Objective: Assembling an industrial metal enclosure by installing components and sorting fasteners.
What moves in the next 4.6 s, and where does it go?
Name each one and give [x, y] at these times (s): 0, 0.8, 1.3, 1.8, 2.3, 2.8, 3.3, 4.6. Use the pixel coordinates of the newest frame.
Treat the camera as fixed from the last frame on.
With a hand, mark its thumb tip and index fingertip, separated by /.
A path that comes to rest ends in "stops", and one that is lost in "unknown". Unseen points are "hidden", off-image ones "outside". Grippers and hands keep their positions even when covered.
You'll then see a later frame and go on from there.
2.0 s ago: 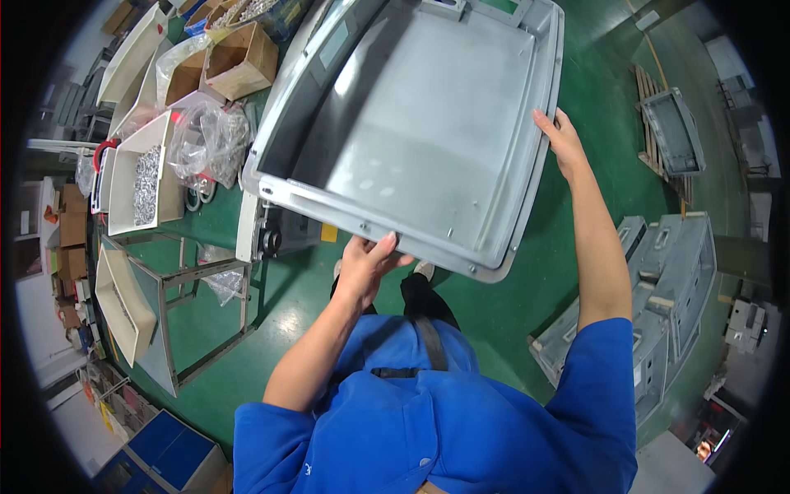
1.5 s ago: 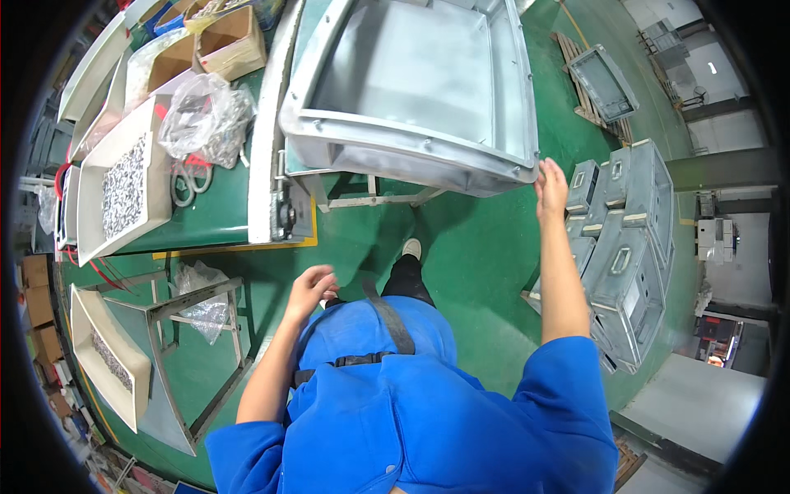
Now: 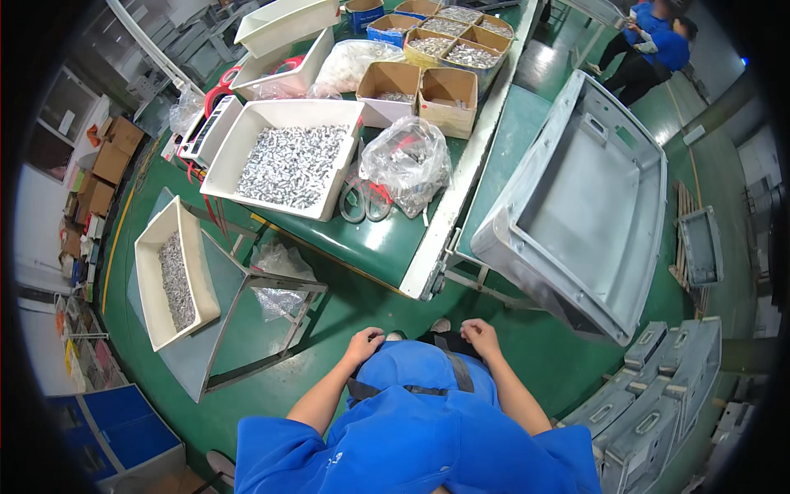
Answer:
small gray plug: hidden hidden [454, 110] [590, 327] [660, 363] [696, 218] [610, 103] hidden
left hand: [383, 337]/[380, 331] [449, 106]/[456, 105] [441, 106]/[440, 106] [586, 328]/[591, 315] [660, 365]/[659, 356] [667, 288]/[671, 262] [663, 239]/[654, 225] [601, 131]/[593, 129]
right hand: [466, 326]/[464, 325] [428, 305]/[430, 301] [440, 317]/[442, 315] [571, 370]/[590, 355] [657, 367]/[666, 362] [700, 222]/[699, 215] [613, 102]/[608, 100] [589, 107]/[584, 107]

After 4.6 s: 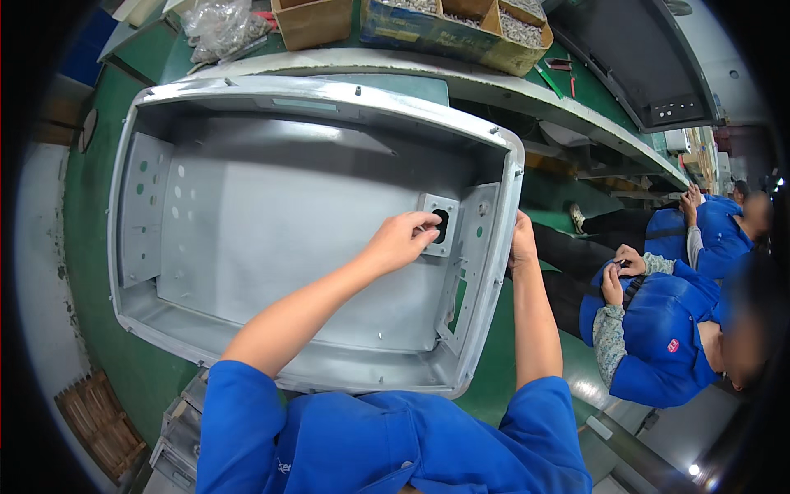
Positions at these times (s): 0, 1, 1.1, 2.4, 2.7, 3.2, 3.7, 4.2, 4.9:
small gray plug: hidden [496, 218] [495, 216] [502, 220] [498, 215] [487, 205] [485, 209] [476, 202] [476, 202]
left hand: [433, 233]/[436, 221] [466, 232]/[470, 228] [467, 231]/[471, 227] [484, 218]/[485, 204] [483, 218]/[483, 205] [486, 214]/[486, 203] [483, 217]/[483, 205] [395, 211]/[396, 179] [230, 397]/[230, 388]
right hand: [492, 213]/[489, 206] [508, 220]/[497, 218] [507, 220]/[497, 219] [519, 235]/[512, 229] [515, 228]/[506, 225] [509, 229]/[499, 226] [507, 219]/[497, 220] [525, 225]/[508, 225] [368, 373]/[355, 358]

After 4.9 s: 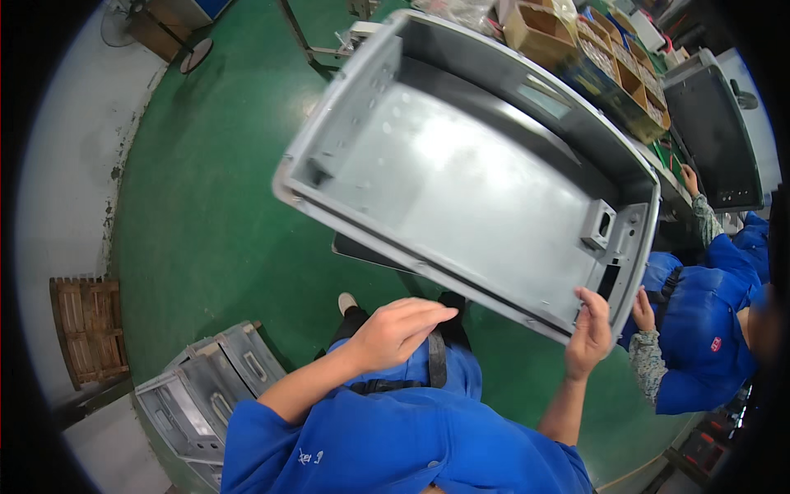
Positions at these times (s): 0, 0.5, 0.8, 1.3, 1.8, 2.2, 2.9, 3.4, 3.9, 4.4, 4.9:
large gray metal enclosure: [475, 185] [424, 143] [450, 132] [470, 163] [485, 181] stops
clear plastic bag of small parts: [454, 10] [454, 10] [454, 10] [454, 10] [454, 10] [475, 9] outside outside outside [475, 2] [475, 2]
left hand: [429, 324]/[447, 309] [214, 284]/[217, 273] [194, 207]/[199, 198] [246, 94]/[254, 92] [409, 33]/[421, 30] [445, 32]/[464, 24] [474, 3]/[477, 2] [483, 2]/[485, 0] [465, 0]/outside [413, 34]/[417, 33] [351, 33]/[347, 42]
right hand: [587, 307]/[585, 291] [322, 165]/[316, 147] [335, 95]/[364, 73] [357, 107]/[386, 94] [368, 23]/[384, 20] [408, 42]/[418, 46] [433, 42]/[444, 42] [451, 31]/[456, 34] [444, 31]/[452, 38] [384, 29]/[389, 28] [338, 8]/[353, 1]

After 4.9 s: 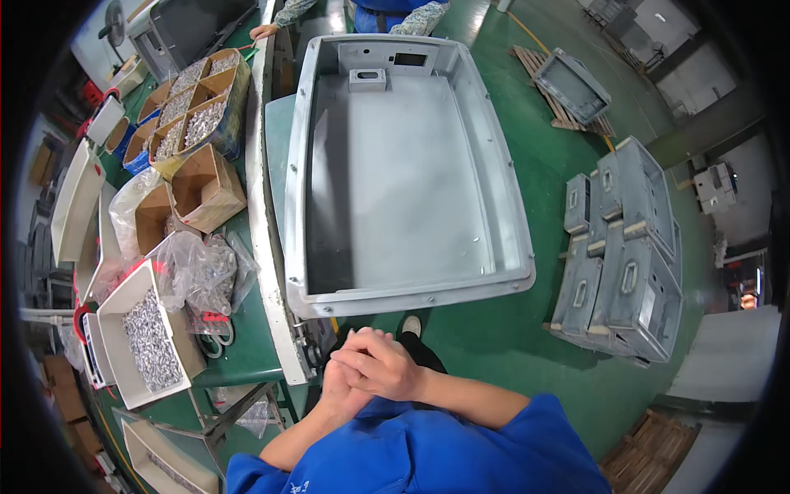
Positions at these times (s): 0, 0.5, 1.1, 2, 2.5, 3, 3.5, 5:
small white sleeve cap: hidden [454, 155] [449, 101] [447, 101] [447, 101] [446, 100] hidden hidden
small white sleeve cap: hidden [390, 274] [375, 160] [369, 146] [366, 142] [365, 139] [366, 136] [344, 89]
left hand: [358, 340]/[372, 334] [377, 248]/[393, 247] [377, 140]/[384, 140] [378, 133]/[386, 135] [373, 130]/[381, 131] [368, 126]/[378, 130] [351, 121]/[373, 127] [362, 120]/[378, 132]
right hand: [348, 369]/[339, 352] [456, 167]/[450, 156] [457, 103]/[456, 102] [455, 98]/[456, 100] [455, 98]/[456, 99] [456, 97]/[457, 99] [412, 97]/[410, 96] [346, 88]/[340, 91]

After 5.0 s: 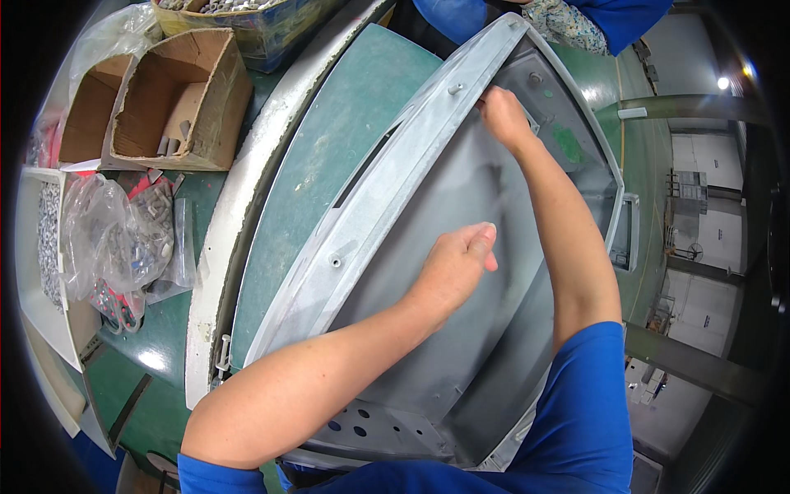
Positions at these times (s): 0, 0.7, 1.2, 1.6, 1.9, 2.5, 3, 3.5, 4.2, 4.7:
small white sleeve cap: hidden hidden hidden hidden hidden hidden [528, 306] [466, 390] [462, 390] [459, 387]
left hand: [494, 227]/[493, 258] [497, 231]/[491, 267] [497, 231]/[491, 266] [496, 230]/[493, 263] [494, 228]/[491, 262] [470, 207]/[479, 238] [477, 240]/[474, 232] [487, 232]/[490, 257] [497, 243]/[500, 262] [498, 239]/[493, 238]
right hand: [484, 104]/[473, 98] [476, 102]/[467, 99] [471, 105]/[467, 102] [469, 104]/[469, 101] [466, 102]/[467, 99] [473, 240]/[469, 231] [520, 300]/[521, 291] [472, 391]/[474, 389] [468, 390]/[468, 390] [464, 385]/[465, 392]

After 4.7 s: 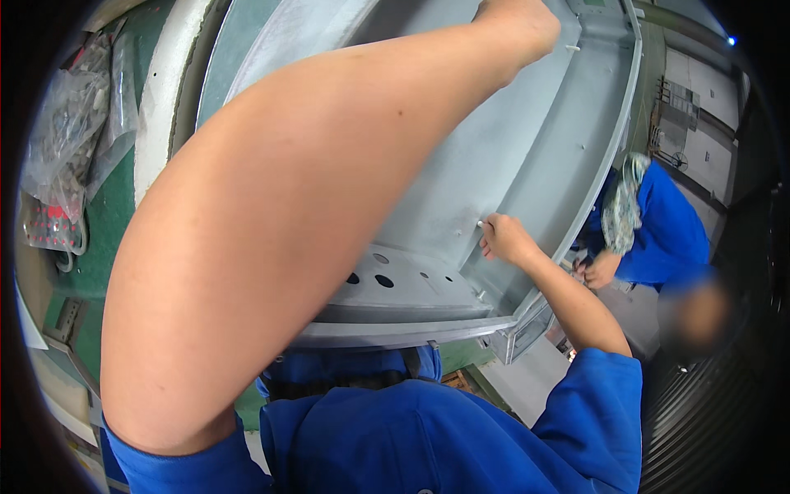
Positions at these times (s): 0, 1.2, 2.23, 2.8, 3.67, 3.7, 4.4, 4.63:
left hand: [526, 41]/[517, 41] [541, 19]/[525, 29] outside outside outside outside outside [514, 1]/[502, 3]
right hand: [483, 226]/[484, 235] [490, 228]/[490, 234] [503, 85]/[500, 77] [343, 189]/[338, 181] [315, 166]/[314, 158] [315, 166]/[315, 159] [331, 162]/[348, 143] [548, 197]/[566, 175]

